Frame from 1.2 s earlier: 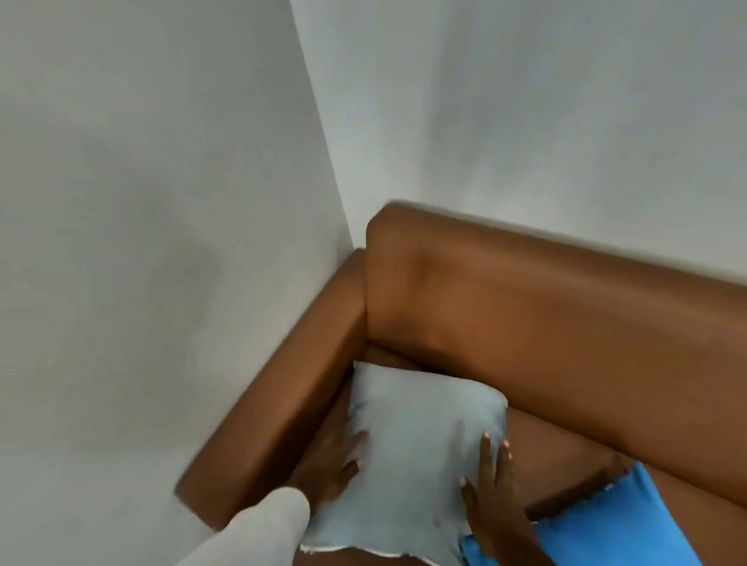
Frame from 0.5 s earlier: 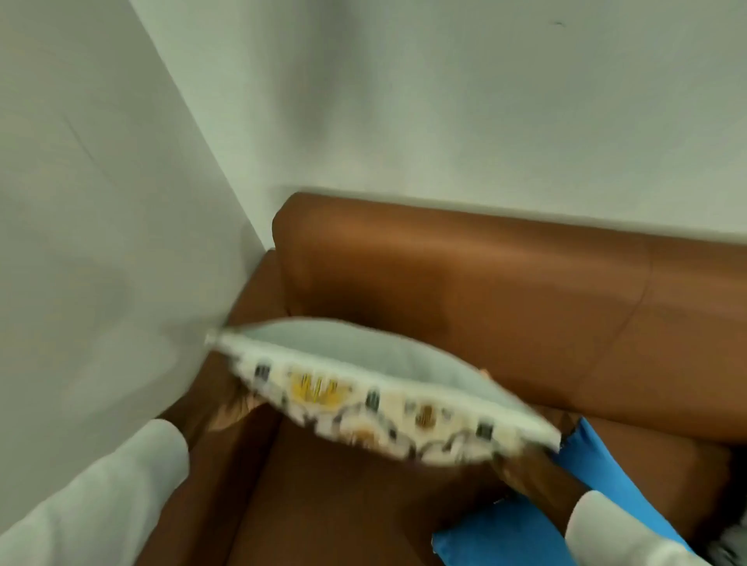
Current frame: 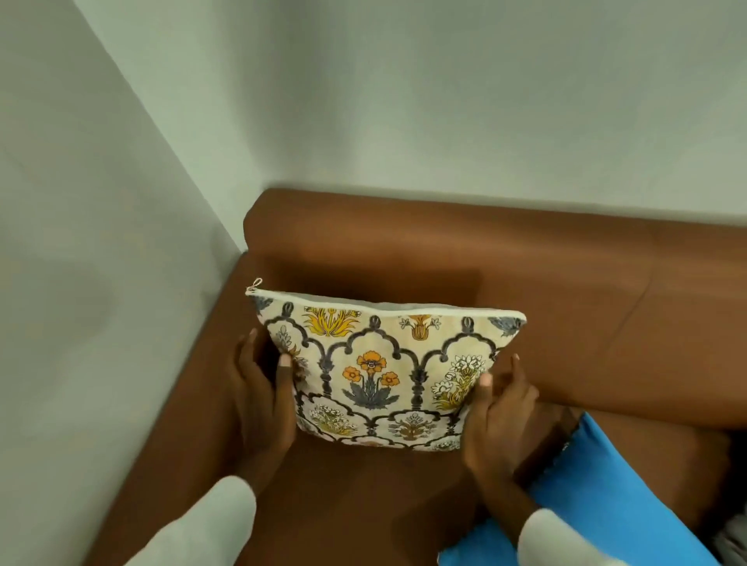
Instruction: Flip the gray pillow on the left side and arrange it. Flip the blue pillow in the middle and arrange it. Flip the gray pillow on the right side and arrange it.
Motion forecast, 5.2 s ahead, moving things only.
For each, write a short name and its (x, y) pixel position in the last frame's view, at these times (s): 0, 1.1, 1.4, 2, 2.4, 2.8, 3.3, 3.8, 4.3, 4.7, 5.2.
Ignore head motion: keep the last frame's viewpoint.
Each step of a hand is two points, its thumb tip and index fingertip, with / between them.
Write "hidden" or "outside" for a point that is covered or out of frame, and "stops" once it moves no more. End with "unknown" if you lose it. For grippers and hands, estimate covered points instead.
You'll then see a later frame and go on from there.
blue pillow with fan pattern: (584, 508) (584, 508) outside (659, 511) (609, 427) (593, 419) (568, 415) stops
cream floral pillow with gray back: (733, 543) (733, 543) (733, 543) (733, 543) (733, 543) (733, 543) outside outside outside outside outside
left hand: (290, 355)/(262, 330) (494, 455)/(503, 418) (564, 545)/(528, 484) (514, 456)/(520, 455) (569, 444)/(514, 394) (592, 425)/(564, 371) outside outside outside outside outside
right hand: (488, 374)/(501, 365) (529, 459)/(548, 411) outside outside (716, 432)/(730, 413) (643, 441)/(669, 401) outside outside outside outside outside

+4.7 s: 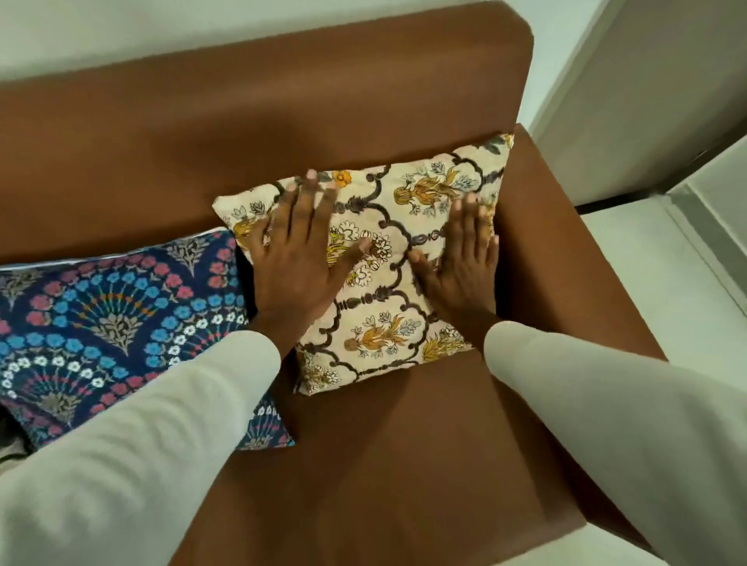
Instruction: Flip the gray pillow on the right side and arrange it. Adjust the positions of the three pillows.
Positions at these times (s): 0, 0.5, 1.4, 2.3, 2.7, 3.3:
cream floral pillow with gray back: (9, 446) (9, 446) (9, 446) (9, 446) outside outside
blue pillow with fan pattern: (123, 344) (123, 344) (129, 357) (86, 347) outside outside
cream floral pillow with gray back: (376, 266) (415, 245) (413, 266) stops
left hand: (361, 241)/(328, 185) (321, 269)/(288, 289) (130, 289)/(101, 250) outside outside outside
right hand: (415, 248)/(463, 201) (461, 176)/(467, 178) (246, 345)/(256, 317) (137, 297)/(219, 265) outside outside

